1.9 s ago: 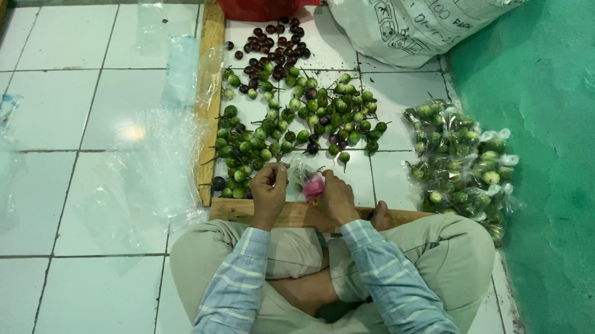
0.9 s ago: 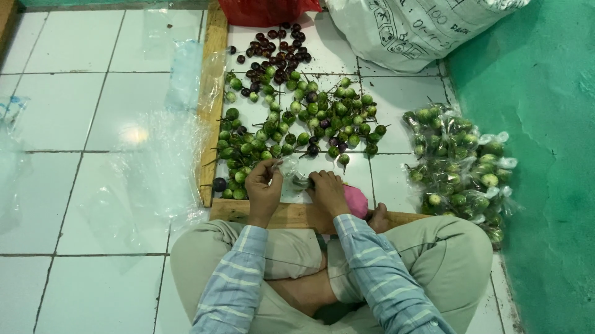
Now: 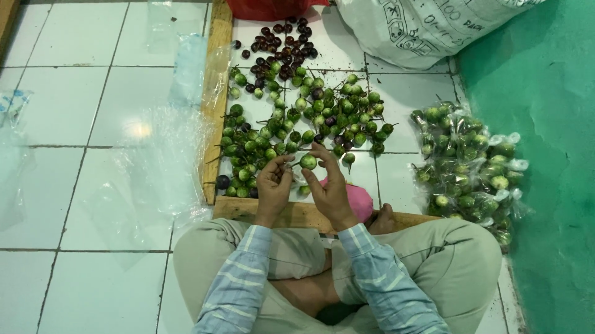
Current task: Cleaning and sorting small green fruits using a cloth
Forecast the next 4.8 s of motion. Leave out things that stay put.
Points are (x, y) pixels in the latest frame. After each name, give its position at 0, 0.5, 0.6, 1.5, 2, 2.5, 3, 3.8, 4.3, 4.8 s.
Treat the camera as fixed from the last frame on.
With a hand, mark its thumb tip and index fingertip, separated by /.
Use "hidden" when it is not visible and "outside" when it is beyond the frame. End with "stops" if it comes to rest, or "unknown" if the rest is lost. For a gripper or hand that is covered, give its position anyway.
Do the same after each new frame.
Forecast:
small clear plastic bag of green fruits: (296, 175) (298, 179) (300, 181) (309, 179) (298, 179) (291, 178) (291, 173) (299, 182) (300, 185) (320, 196)
small green fruit: (304, 190) (304, 190) (304, 190) hidden hidden hidden (291, 188) (306, 166) (309, 173) (324, 176)
left hand: (289, 170)/(295, 158) (291, 173)/(299, 162) (291, 173)/(299, 162) (302, 174)/(307, 165) (285, 165)/(291, 162) (273, 161)/(280, 163) (276, 164)/(282, 162) (295, 175)/(298, 165) (297, 174)/(306, 169) (313, 175)/(322, 172)
right hand: (305, 169)/(309, 152) (298, 175)/(303, 158) (302, 174)/(303, 158) (317, 170)/(313, 165) (317, 188)/(314, 179) (285, 199)/(291, 192) (291, 193)/(296, 186) (307, 173)/(309, 157) (308, 182)/(311, 168) (329, 185)/(331, 167)

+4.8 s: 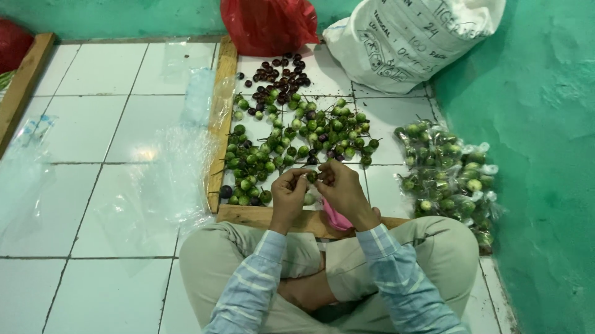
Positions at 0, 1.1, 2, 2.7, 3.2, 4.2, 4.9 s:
small clear plastic bag of green fruits: (310, 194) (329, 184) (329, 200) (341, 202) (303, 229) (313, 199) (356, 184)
left hand: (303, 176)/(310, 173) (322, 182)/(323, 161) (316, 189)/(330, 195) (336, 186)/(341, 199) (316, 208)/(314, 220) (314, 194)/(310, 198) (341, 178)/(347, 175)
right hand: (317, 184)/(318, 169) (322, 166)/(322, 165) (340, 180)/(337, 162) (361, 159)/(364, 139) (328, 206)/(318, 213) (326, 181)/(326, 193) (322, 194)/(330, 200)

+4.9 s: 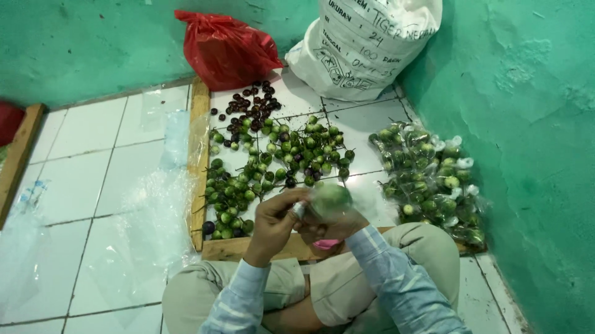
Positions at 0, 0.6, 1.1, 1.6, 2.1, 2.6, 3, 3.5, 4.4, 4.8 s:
pink cloth: (326, 242) (326, 242) (326, 242) (326, 242) (326, 242) (326, 242) (326, 242) (326, 242) (279, 221) (254, 222)
small clear plastic bag of green fruits: (325, 201) (275, 246) (276, 230) (278, 231) (279, 221) (331, 194) (441, 152) (439, 148) (428, 151) (428, 151)
left hand: (300, 202)/(306, 198) (274, 227)/(279, 222) (274, 220)/(276, 217) (275, 218)/(277, 218) (280, 207)/(276, 213) (331, 171)/(328, 175) (344, 193)/(344, 194) (293, 225)/(297, 224) (292, 245)/(290, 244) (289, 239)/(281, 216)
right hand: (301, 215)/(309, 219) (280, 221)/(272, 222) (277, 224)/(272, 216) (275, 224)/(271, 218) (281, 213)/(280, 204) (337, 194)/(337, 182) (435, 138)/(434, 144) (449, 141)/(456, 148) (307, 227)/(308, 225) (294, 223)/(291, 222)

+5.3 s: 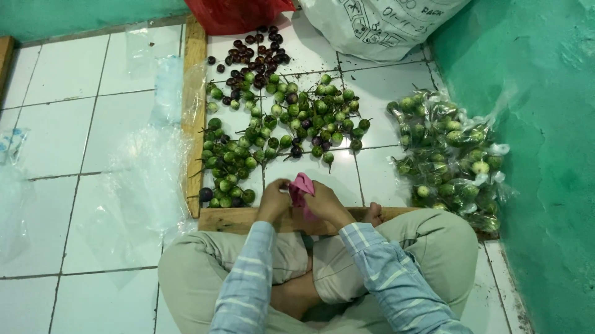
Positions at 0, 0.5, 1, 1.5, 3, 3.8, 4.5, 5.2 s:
pink cloth: (301, 190) (304, 186) (305, 164) (289, 183) (291, 181) (296, 185) (295, 183) (289, 183)
small dark purple fruit: (297, 151) (296, 152) (292, 173) (287, 195) hidden hidden hidden hidden
left hand: (289, 197)/(293, 185) (302, 158)/(292, 150) (296, 180)/(290, 169) (302, 202)/(292, 191) (293, 182)/(301, 185) (288, 183)/(294, 190) (292, 186)/(296, 185) (289, 177)/(289, 183)
right hand: (303, 196)/(304, 191) (307, 197)/(310, 192) (297, 179)/(295, 172) (292, 181)/(296, 193) (294, 177)/(295, 176) (284, 190)/(291, 175) (284, 187)/(293, 168) (285, 193)/(288, 173)

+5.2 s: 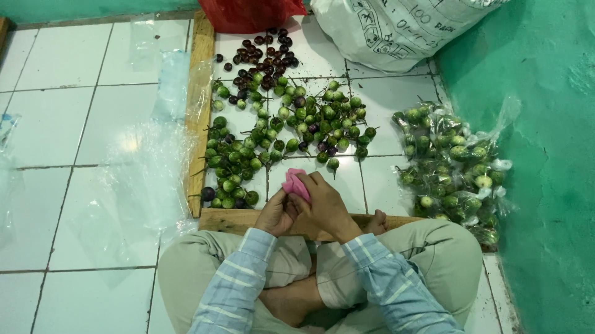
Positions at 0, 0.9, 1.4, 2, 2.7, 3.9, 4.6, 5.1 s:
pink cloth: (297, 186) (318, 172) (375, 155) (380, 153) (375, 152) (309, 190) (297, 191) (307, 191)
small dark purple fruit: (331, 151) (331, 151) (331, 151) (331, 151) (328, 147) (294, 183) (296, 192) (297, 198)
left hand: (295, 180)/(295, 186) (316, 203)/(311, 190) (308, 201)/(297, 195) (318, 160)/(310, 155) (325, 147)/(319, 144) (301, 195)/(300, 183) (300, 202)/(293, 183) (310, 201)/(307, 187)
right hand: (292, 195)/(296, 175) (319, 176)/(320, 171) (372, 150)/(381, 138) (377, 149)/(382, 141) (371, 150)/(378, 140) (302, 183)/(298, 180) (296, 194)/(291, 182) (309, 178)/(313, 192)

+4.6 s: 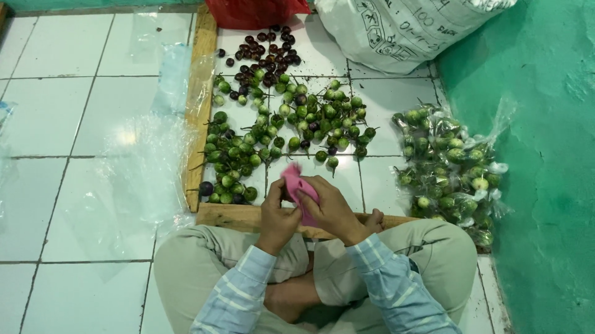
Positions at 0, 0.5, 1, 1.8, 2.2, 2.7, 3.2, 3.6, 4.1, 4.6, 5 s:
pink cloth: (299, 190) (309, 191) (320, 190) (318, 189) (296, 193) (316, 187) (301, 201) (341, 177) (378, 164) (412, 155) (417, 149)
small dark purple fruit: (298, 191) (299, 198) (299, 192) (298, 187) (298, 188) (297, 189) (288, 189) (281, 188) (288, 197) (290, 195) hidden
left hand: (302, 201)/(295, 183) (311, 201)/(309, 187) (307, 196)/(302, 185) (294, 187)/(298, 183) (292, 190)/(297, 192) (291, 189)/(296, 193) (296, 194)/(299, 194) (292, 187)/(285, 186) (294, 196)/(287, 195) (297, 194)/(286, 191) (308, 168)/(300, 163)
right hand: (298, 193)/(294, 181) (311, 178)/(315, 192) (321, 174)/(320, 177) (311, 186)/(325, 150) (292, 198)/(291, 180) (316, 179)/(324, 151) (303, 206)/(299, 186) (335, 182)/(342, 161) (369, 157)/(383, 148) (418, 138)/(416, 149) (422, 136)/(420, 141)

